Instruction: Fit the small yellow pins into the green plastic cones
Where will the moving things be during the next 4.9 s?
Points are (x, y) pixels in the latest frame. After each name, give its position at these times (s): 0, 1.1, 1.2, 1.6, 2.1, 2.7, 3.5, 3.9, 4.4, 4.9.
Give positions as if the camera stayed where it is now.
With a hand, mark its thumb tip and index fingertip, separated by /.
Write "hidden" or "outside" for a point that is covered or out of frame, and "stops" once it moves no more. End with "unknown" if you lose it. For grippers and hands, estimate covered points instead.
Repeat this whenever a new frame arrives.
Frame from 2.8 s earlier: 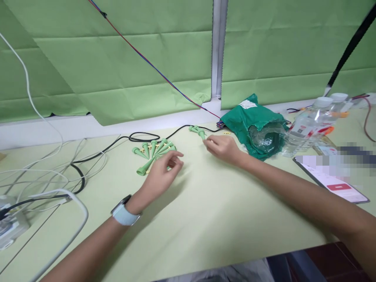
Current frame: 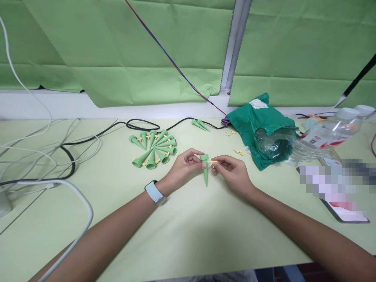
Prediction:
small yellow pin: (213, 162) (210, 164) (211, 163) (210, 164) (210, 164) (209, 163) (203, 160) stops
small yellow pin: (237, 152) (237, 152) (237, 152) (237, 152) (237, 152) (237, 152) (236, 152) (213, 163) (209, 162) (210, 163)
right hand: (213, 164)/(212, 162) (209, 167)/(209, 167) (210, 165)/(213, 163) (211, 165)/(214, 165) (211, 167)/(212, 168) (208, 165)/(211, 166) (238, 151)/(236, 152) (215, 164)/(212, 164) (211, 165)/(211, 163) (210, 167)/(212, 164)

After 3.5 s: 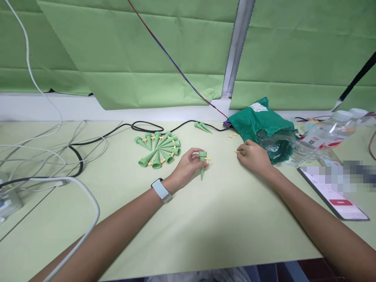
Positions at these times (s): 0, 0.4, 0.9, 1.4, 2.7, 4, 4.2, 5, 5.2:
green plastic cone: (203, 164) (203, 164) (204, 165) (205, 166) (206, 169) stops
small yellow pin: (207, 159) (209, 159) (209, 160) (210, 161) (211, 163) stops
small yellow pin: (238, 152) (216, 161) (213, 160) (214, 161) (215, 165) (217, 164) (216, 167) stops
left hand: (208, 161)/(204, 153) (210, 163)/(205, 153) (213, 164)/(208, 155) (214, 165)/(208, 156) (214, 168)/(210, 158) (215, 168)/(211, 166) (216, 169)/(210, 168) stops
right hand: (240, 151)/(238, 152) (218, 162)/(215, 162) (215, 163)/(215, 161) (214, 165)/(216, 163) (217, 166)/(216, 168) (219, 165)/(216, 167) (217, 164)/(220, 173) (216, 168)/(216, 171) (215, 161)/(219, 173)

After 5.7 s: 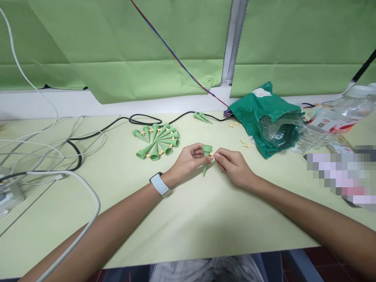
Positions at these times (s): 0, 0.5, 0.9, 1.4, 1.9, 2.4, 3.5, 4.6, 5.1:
green plastic cone: (206, 158) (206, 158) (206, 158) (206, 158) (209, 157) (210, 158) (134, 130) hidden (135, 147)
small yellow pin: (211, 154) (211, 153) (211, 154) (211, 154) (214, 151) (214, 152) (125, 127) hidden hidden
small yellow pin: (213, 154) (213, 154) (215, 155) (214, 154) (218, 152) (218, 153) (124, 124) hidden hidden
left hand: (216, 159)/(212, 154) (215, 158)/(211, 154) (215, 158)/(211, 156) (215, 158)/(210, 155) (213, 155)/(211, 154) (213, 155)/(212, 157) (132, 134)/(122, 133) unknown
right hand: (214, 153)/(218, 164) (213, 156)/(218, 163) (215, 156)/(216, 161) (212, 156)/(216, 164) (213, 152)/(217, 151) (213, 153)/(218, 154) (212, 158)/(209, 159) (211, 163)/(209, 164) (217, 149)/(215, 149)

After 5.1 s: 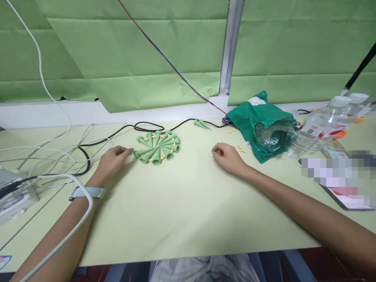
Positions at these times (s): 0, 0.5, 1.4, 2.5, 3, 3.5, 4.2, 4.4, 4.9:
green plastic cone: (204, 124) (204, 125) (209, 134) (198, 150) stops
green plastic cone: (199, 124) (199, 124) (195, 127) (193, 136) stops
small yellow pin: hidden hidden hidden (228, 131) (229, 132) (222, 136) (203, 142) stops
left hand: (132, 151)/(130, 155) (162, 158)/(163, 160) (177, 170)/(179, 172) (198, 139)/(198, 136) (204, 147)/(203, 138) (203, 146)/(202, 136) (200, 144)/(199, 136) (200, 144)/(199, 137) (201, 145)/(197, 138)
right hand: (215, 154)/(213, 155) (210, 131)/(207, 132) (214, 142)/(213, 142) (202, 144)/(199, 135) (228, 132)/(231, 134) (227, 135)/(223, 135) (206, 143)/(204, 141) (207, 143)/(206, 141) (205, 142)/(207, 141)

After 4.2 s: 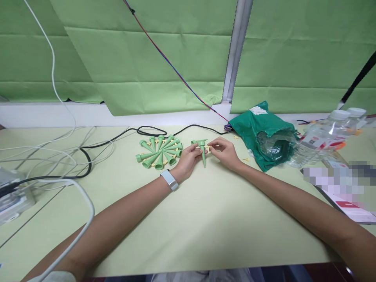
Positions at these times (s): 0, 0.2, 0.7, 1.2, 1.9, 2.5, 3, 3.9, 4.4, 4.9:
left hand: (205, 150)/(203, 142) (205, 150)/(203, 143) (205, 150)/(201, 144) (207, 153)/(201, 147) (208, 154)/(201, 149) (209, 155)/(203, 149) (209, 155)/(203, 149) (210, 155)/(204, 149) stops
right hand: (210, 148)/(208, 146) (211, 148)/(211, 146) (210, 148)/(211, 147) (209, 151)/(210, 150) (208, 151)/(210, 151) (209, 151)/(211, 152) (208, 153)/(211, 154) (209, 153)/(212, 153) (208, 155)/(213, 154) (211, 148)/(214, 150)

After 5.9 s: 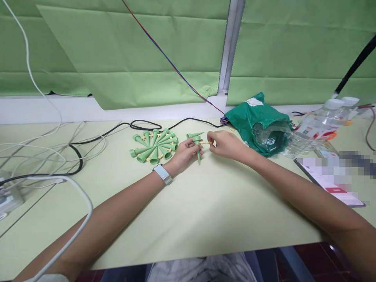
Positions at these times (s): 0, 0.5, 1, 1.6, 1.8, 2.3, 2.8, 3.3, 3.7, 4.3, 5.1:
right hand: (214, 146)/(210, 144) (213, 146)/(211, 145) (208, 146)/(205, 147) (207, 144)/(204, 147) (208, 145)/(204, 149) (204, 144)/(204, 144) (204, 144)/(203, 143) (204, 145)/(206, 147) (203, 144)/(206, 148) (203, 146)/(206, 147) (204, 145)/(206, 151)

